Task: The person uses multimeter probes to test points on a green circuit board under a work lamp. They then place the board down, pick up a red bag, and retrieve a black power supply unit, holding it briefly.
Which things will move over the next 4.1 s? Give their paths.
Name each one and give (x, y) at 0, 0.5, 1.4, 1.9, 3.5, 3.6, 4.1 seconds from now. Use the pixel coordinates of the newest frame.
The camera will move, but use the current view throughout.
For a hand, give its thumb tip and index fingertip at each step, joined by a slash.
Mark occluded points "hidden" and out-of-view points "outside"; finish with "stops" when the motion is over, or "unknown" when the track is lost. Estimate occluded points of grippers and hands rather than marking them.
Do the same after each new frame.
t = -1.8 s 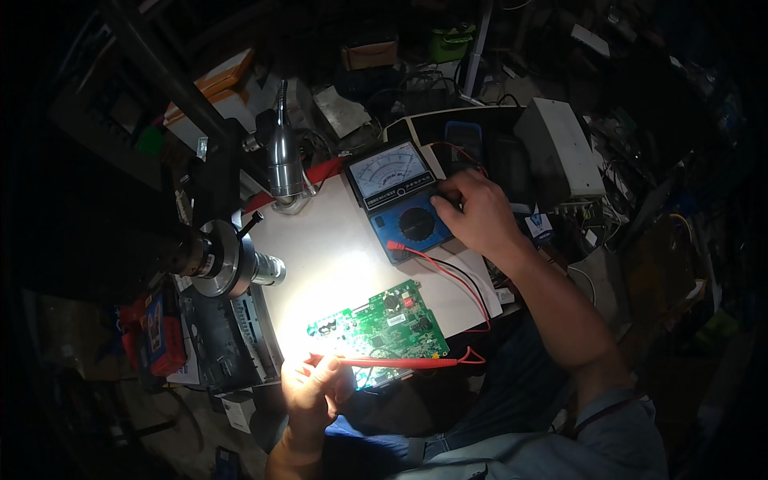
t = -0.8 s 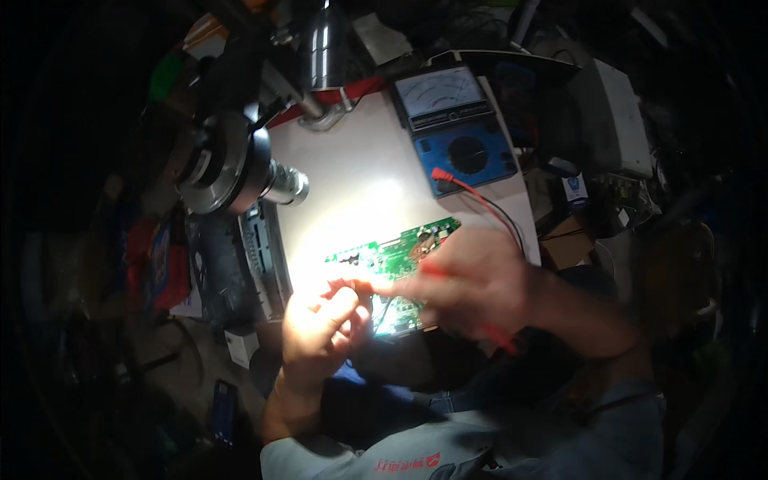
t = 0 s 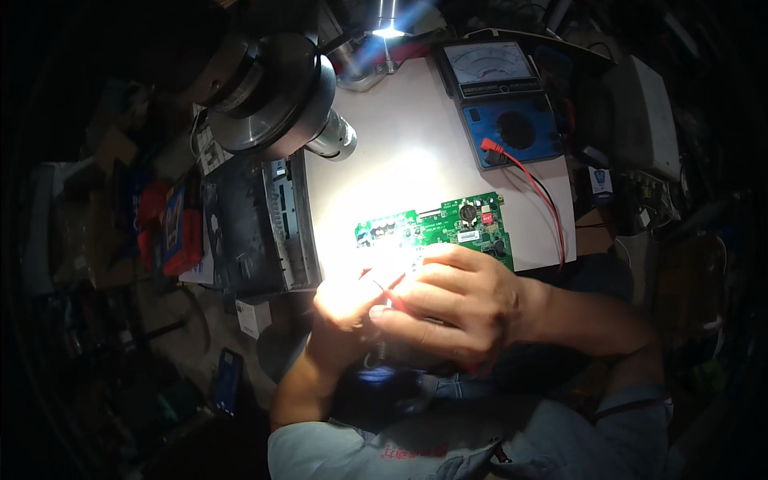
red test probe: (396, 301) (472, 208) (455, 210) (453, 209) (436, 214) stops
black test probe: (374, 300) (361, 274) (364, 268) stops
left hand: (396, 291)/(394, 260) (385, 256)/(380, 242) (390, 252)/(386, 233) (390, 255)/(388, 234) (387, 254)/(389, 241) stops
right hand: (413, 332)/(385, 309) (436, 216)/(432, 211) (423, 224)/(422, 214) stops

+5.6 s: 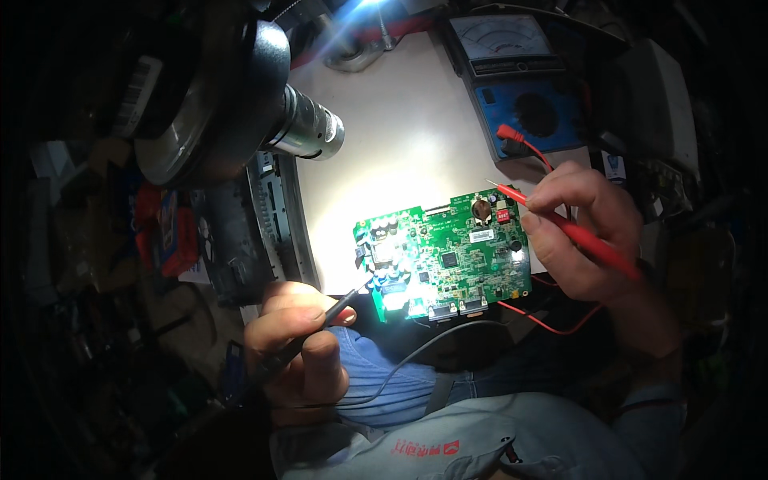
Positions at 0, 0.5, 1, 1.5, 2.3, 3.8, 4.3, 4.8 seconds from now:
red test probe: (564, 228) (545, 234) (538, 231) (534, 220) (512, 226) (499, 247) stops
black test probe: (300, 340) (295, 338) (300, 336) (307, 328) (327, 320) (350, 297) (351, 300) (369, 282)
green circuit board: (442, 257) (442, 257) (442, 257) (442, 257) (440, 259) (434, 271) (435, 274) (441, 262)
left hand: (335, 353)/(309, 307) (338, 345)/(311, 297) (346, 336)/(316, 295) (356, 326)/(326, 287) (347, 285)/(343, 262) (421, 337)/(362, 239) (422, 342)/(367, 252) (424, 317)/(385, 233)
right hand: (527, 221)/(530, 202) (510, 218)/(511, 205) (510, 221)/(504, 201) (509, 210)/(501, 188) (485, 242)/(477, 215) (473, 322)/(479, 248) (471, 322)/(482, 252) (473, 321)/(486, 243)

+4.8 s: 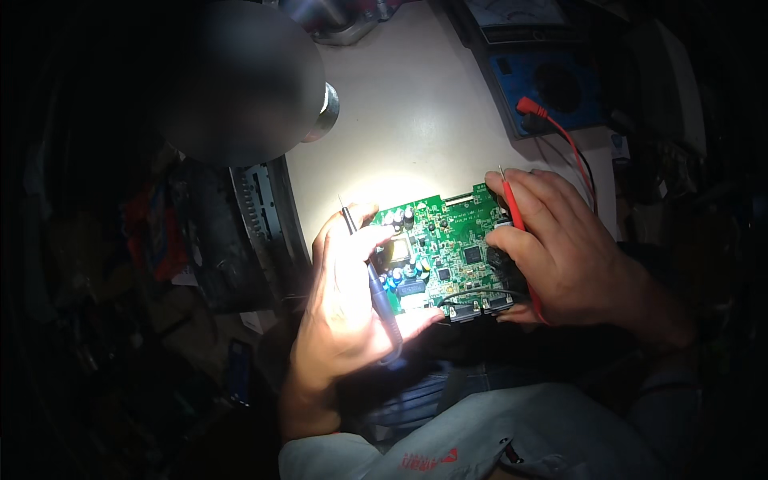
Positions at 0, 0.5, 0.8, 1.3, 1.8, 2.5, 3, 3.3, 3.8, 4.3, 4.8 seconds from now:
red test probe: (521, 238) (541, 237) (571, 215) (532, 201) (506, 204) (505, 204) (502, 204) (493, 194) (495, 185) (488, 186) (480, 186)
black test probe: (373, 282) (327, 292) (334, 291) (350, 276) (352, 271) (363, 241) (361, 235) (363, 234) (371, 235) (364, 232) (361, 232)
left hand: (435, 317)/(389, 227) (369, 292)/(333, 222) (375, 268)/(367, 233) (388, 258)/(388, 235) (398, 246)/(389, 230) (399, 228)/(396, 209) (403, 226)/(393, 205) (405, 228)/(392, 206) (411, 230)/(398, 205) (397, 226)/(392, 210) (400, 224)/(395, 206)
right hand: (490, 320)/(502, 234) (514, 348)/(504, 224) (529, 258)/(506, 191) (489, 212)/(486, 199) (475, 213)/(472, 207) (472, 215)/(472, 205) (469, 216)/(468, 207) (462, 209)/(461, 204) (457, 202)/(457, 204) (451, 200)/(453, 200) (451, 201)/(456, 201)

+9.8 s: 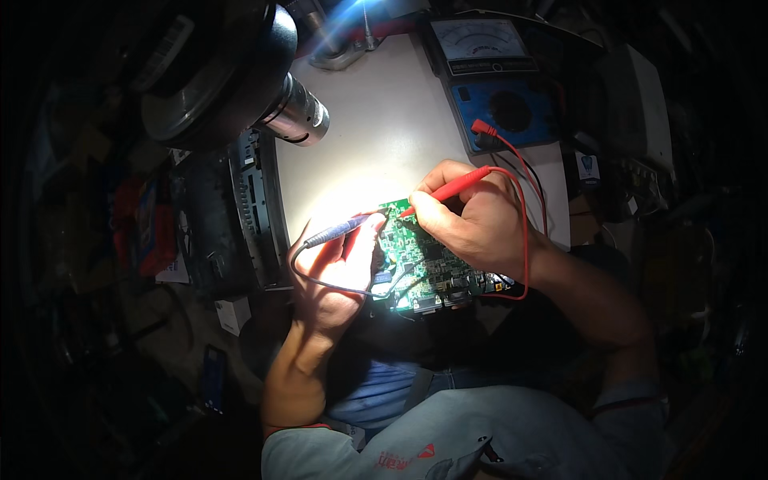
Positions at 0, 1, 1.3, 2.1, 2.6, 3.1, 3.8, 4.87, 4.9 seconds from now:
red test probe: (448, 191) (436, 194) (437, 193) (437, 192) (438, 191) (450, 197) (453, 194) (424, 280) (424, 279)
right hand: (420, 202)/(422, 205) (411, 211)/(417, 206) (411, 211)/(418, 206) (412, 210)/(417, 205) (411, 208)/(416, 206) (422, 209)/(426, 208) (421, 206)/(421, 200) (416, 261)/(416, 251) (416, 261)/(416, 251)

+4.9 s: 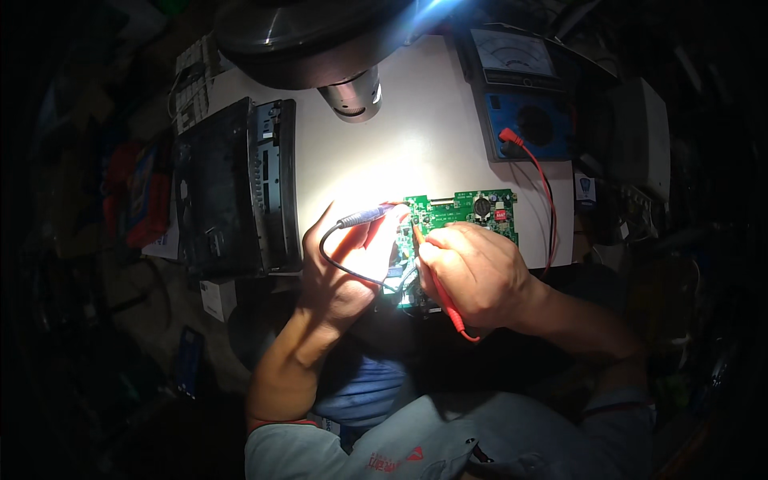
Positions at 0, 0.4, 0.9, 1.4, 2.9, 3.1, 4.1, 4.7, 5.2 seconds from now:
red test probe: (439, 286) (437, 286) (430, 283) (424, 285) (433, 285) (429, 287) (420, 291) stops
right hand: (432, 267)/(435, 257) (430, 265)/(435, 257) (427, 266)/(438, 268) (425, 269)/(425, 257) (429, 265)/(444, 273) (430, 268)/(443, 275) (420, 277)/(421, 260) (421, 276)/(432, 277) (417, 275)/(431, 278)

